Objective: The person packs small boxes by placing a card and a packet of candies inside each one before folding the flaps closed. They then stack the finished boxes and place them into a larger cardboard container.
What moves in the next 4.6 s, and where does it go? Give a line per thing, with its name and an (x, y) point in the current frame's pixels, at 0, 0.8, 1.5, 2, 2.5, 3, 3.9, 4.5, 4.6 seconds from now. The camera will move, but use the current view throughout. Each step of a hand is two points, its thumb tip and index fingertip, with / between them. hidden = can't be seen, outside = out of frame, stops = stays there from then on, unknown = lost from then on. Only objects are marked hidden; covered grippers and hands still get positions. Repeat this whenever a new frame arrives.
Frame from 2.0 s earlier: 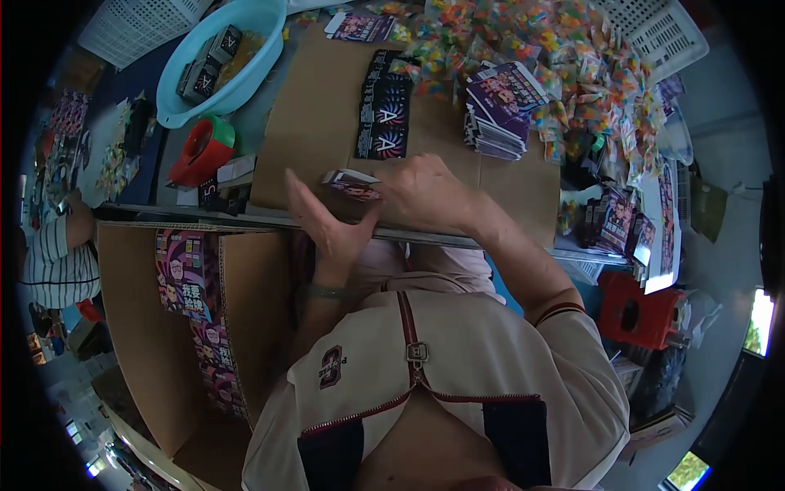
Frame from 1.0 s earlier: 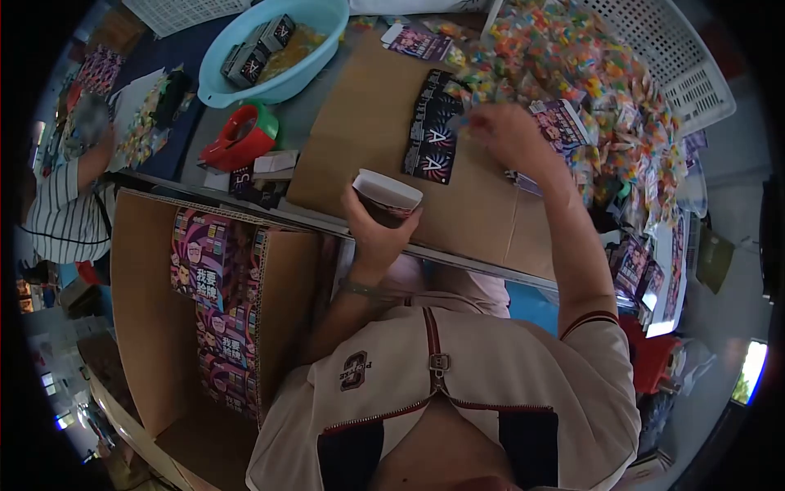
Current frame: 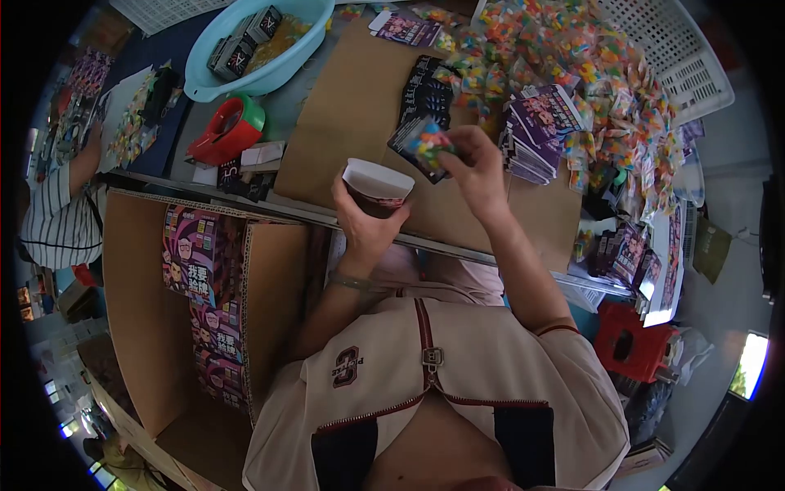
small purple printed box: (377, 190) (389, 192) (405, 207) (415, 213) (463, 199) (576, 231) (595, 242) (591, 249) (591, 249)
black playing card: (417, 150) (396, 179) hidden hidden hidden hidden hidden hidden hidden
left hand: (410, 200)/(343, 169) (418, 205)/(356, 172) (381, 201)/(381, 190) (395, 206)/(396, 196) (429, 202)/(432, 191) (503, 222)/(504, 219) (494, 232)/(492, 230) (486, 228)/(484, 226) (486, 229)/(484, 228)
right hand: (440, 158)/(444, 137) (417, 202)/(419, 182) (432, 206)/(432, 190) (429, 213)/(425, 196) (427, 238)/(452, 191) (556, 240)/(577, 214) (588, 243)/(601, 223) (592, 242)/(595, 237) (593, 240)/(596, 237)

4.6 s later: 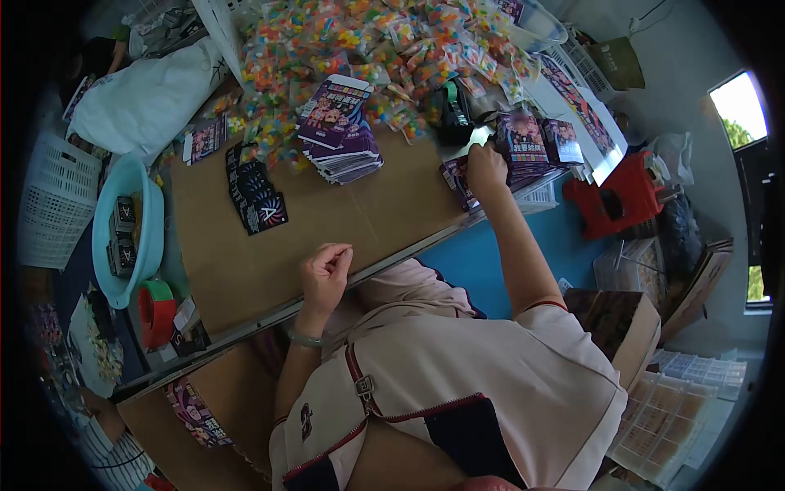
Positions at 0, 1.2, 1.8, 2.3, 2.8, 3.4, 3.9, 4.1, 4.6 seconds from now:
small purple printed box: (334, 112) (336, 109) (338, 127) (316, 225) (319, 283) (359, 314) (364, 315) (366, 316) (334, 300)
left hand: (349, 250)/(348, 249) (313, 115)/(285, 102) (329, 133)/(314, 119) (279, 256)/(243, 241) (279, 293)/(263, 277) (321, 311)/(319, 306) (334, 305)/(331, 300) (339, 309)/(341, 301) (281, 292)/(290, 285)
right hand: (474, 164)/(475, 158) (454, 167)/(456, 149) (345, 105)/(342, 88) (301, 207)/(286, 187) (311, 265)/(305, 244) (355, 290)/(349, 287) (361, 289)/(356, 285) (362, 290)/(359, 288) (347, 295)/(314, 286)

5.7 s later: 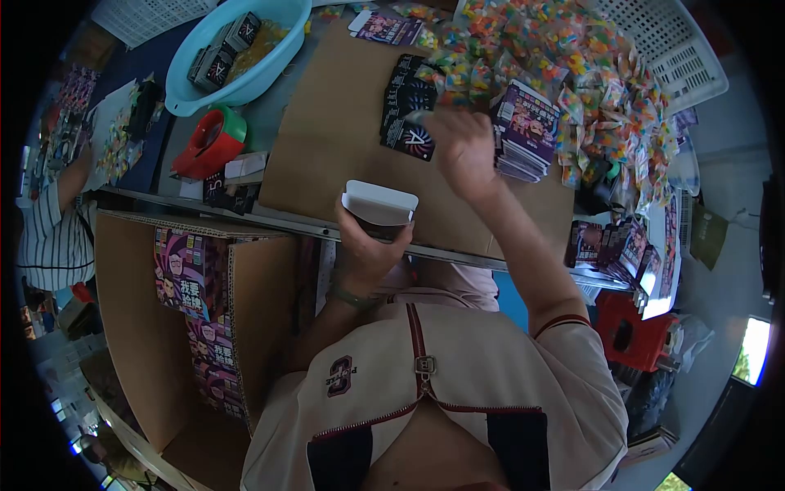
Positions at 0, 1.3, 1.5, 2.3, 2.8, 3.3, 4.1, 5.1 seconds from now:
small purple printed box: (378, 214) (382, 194) (376, 199) (381, 210) (384, 216) (389, 219) (420, 225) (586, 245)
black playing card: (411, 140) (382, 189) hidden hidden hidden hidden hidden hidden
packet of colorful candies: (420, 118) (397, 186) (374, 195) hidden hidden hidden hidden hidden
left hand: (409, 226)/(342, 192) (405, 212)/(345, 180) (406, 213)/(344, 180) (356, 216)/(352, 205) (374, 216)/(373, 203) (377, 211)/(376, 202) (417, 227)/(418, 216) (515, 148)/(493, 103)
right hand: (438, 137)/(429, 127) (417, 186)/(403, 167) (397, 204)/(376, 189) (421, 218)/(415, 199) (416, 219)/(409, 209) (417, 213)/(414, 205) (419, 251)/(436, 205) (508, 112)/(529, 99)

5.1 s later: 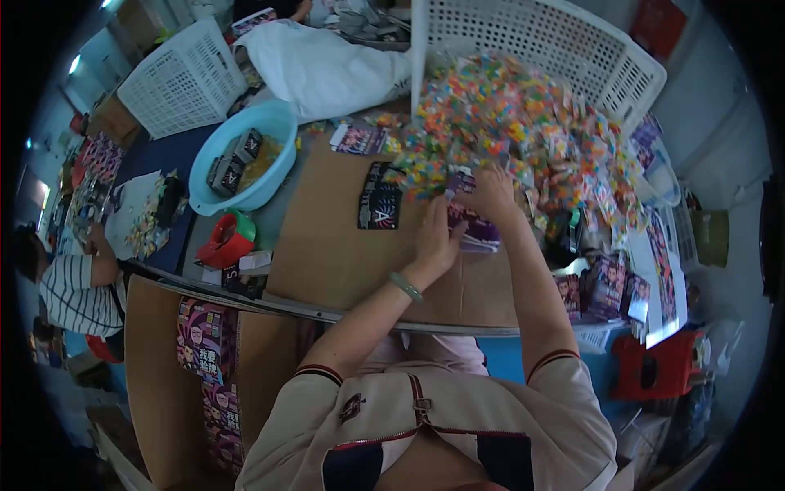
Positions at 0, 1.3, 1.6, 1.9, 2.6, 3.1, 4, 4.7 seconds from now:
small purple printed box: (470, 203) (396, 342) (396, 357) (398, 358) (403, 358) (383, 338) (346, 286) (348, 285)
left hand: (466, 225)/(442, 192) (376, 323)/(376, 309) (371, 334)/(373, 335) (379, 343)/(373, 329) (386, 335)/(390, 329) (350, 312)/(355, 309) (374, 291)/(314, 266) (374, 292)/(317, 266)
right hand: (458, 196)/(476, 179) (413, 321)/(416, 316) (409, 339)/(409, 325) (420, 346)/(417, 332) (419, 337)/(418, 336) (417, 344)/(393, 326) (411, 187)/(414, 179) (413, 189)/(412, 185)

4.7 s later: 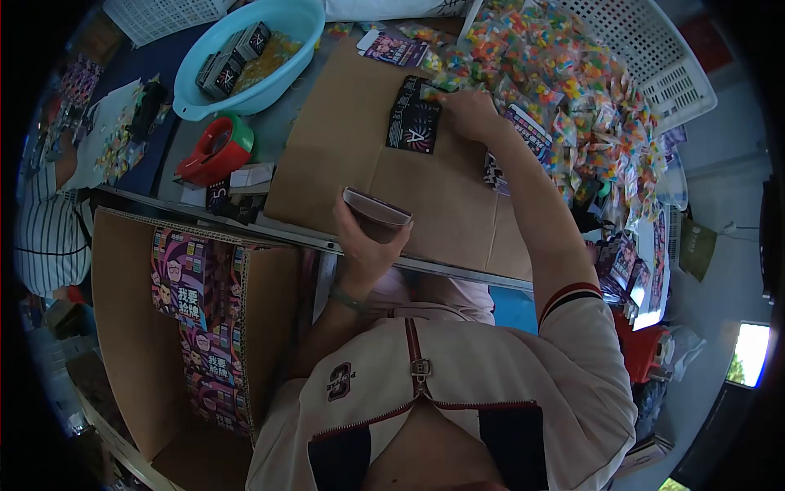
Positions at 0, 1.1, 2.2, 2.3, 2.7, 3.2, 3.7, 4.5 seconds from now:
small purple printed box: (375, 215) (378, 215) (381, 215) (384, 208) (392, 214) (391, 225) (394, 230) (405, 243)
black playing card: (412, 136) (408, 135) (380, 191) (375, 200) (392, 208) hidden hidden hidden
packet of colorful candies: (434, 95) (417, 148) hidden hidden hidden hidden hidden hidden
left hand: (405, 225)/(341, 188) (407, 224)/(345, 187) (413, 220)/(353, 188) (412, 222)/(346, 190) (395, 224)/(361, 202) (376, 232)/(370, 210) (378, 234)/(380, 219) (372, 243)/(377, 236)
right hand: (455, 114)/(454, 110) (419, 144)/(425, 117) (390, 212)/(370, 198) (398, 203)/(384, 185) (420, 224)/(424, 212) (417, 236)/(415, 226) (420, 238)/(417, 225) (426, 257)/(428, 250)

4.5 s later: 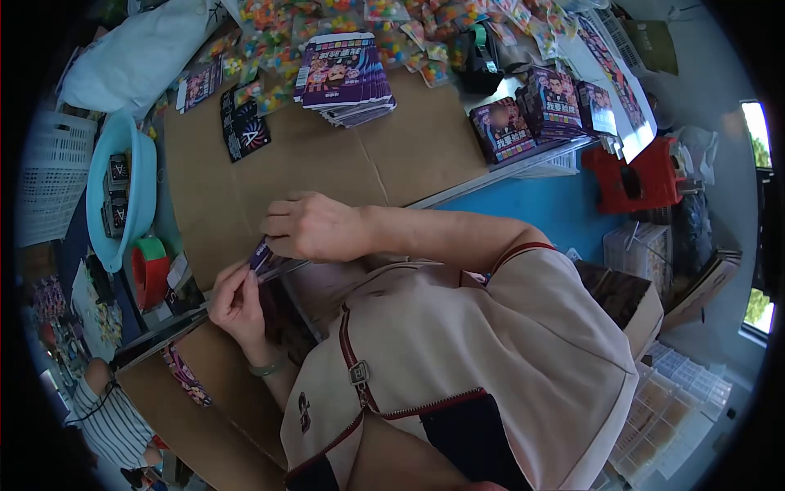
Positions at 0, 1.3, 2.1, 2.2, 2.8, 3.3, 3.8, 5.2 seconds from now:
small purple printed box: (270, 254) (354, 191) (507, 129) stops
small purple printed box: (339, 69) (339, 69) (336, 77) (325, 107) (297, 215) (330, 249) (352, 287) (320, 270)
left hand: (248, 273)/(246, 265) (329, 208)/(320, 197) (315, 89)/(307, 81) (301, 119)/(293, 110) (283, 224)/(249, 203) (291, 255)/(280, 236) (314, 282)/(318, 279) (272, 269)/(276, 260)
right hand: (293, 254)/(288, 247) (349, 211)/(335, 173) (365, 86)/(361, 42) (334, 104)/(336, 68) (279, 215)/(275, 208) (324, 218)/(318, 198) (361, 267)/(354, 260) (357, 265)/(311, 269)

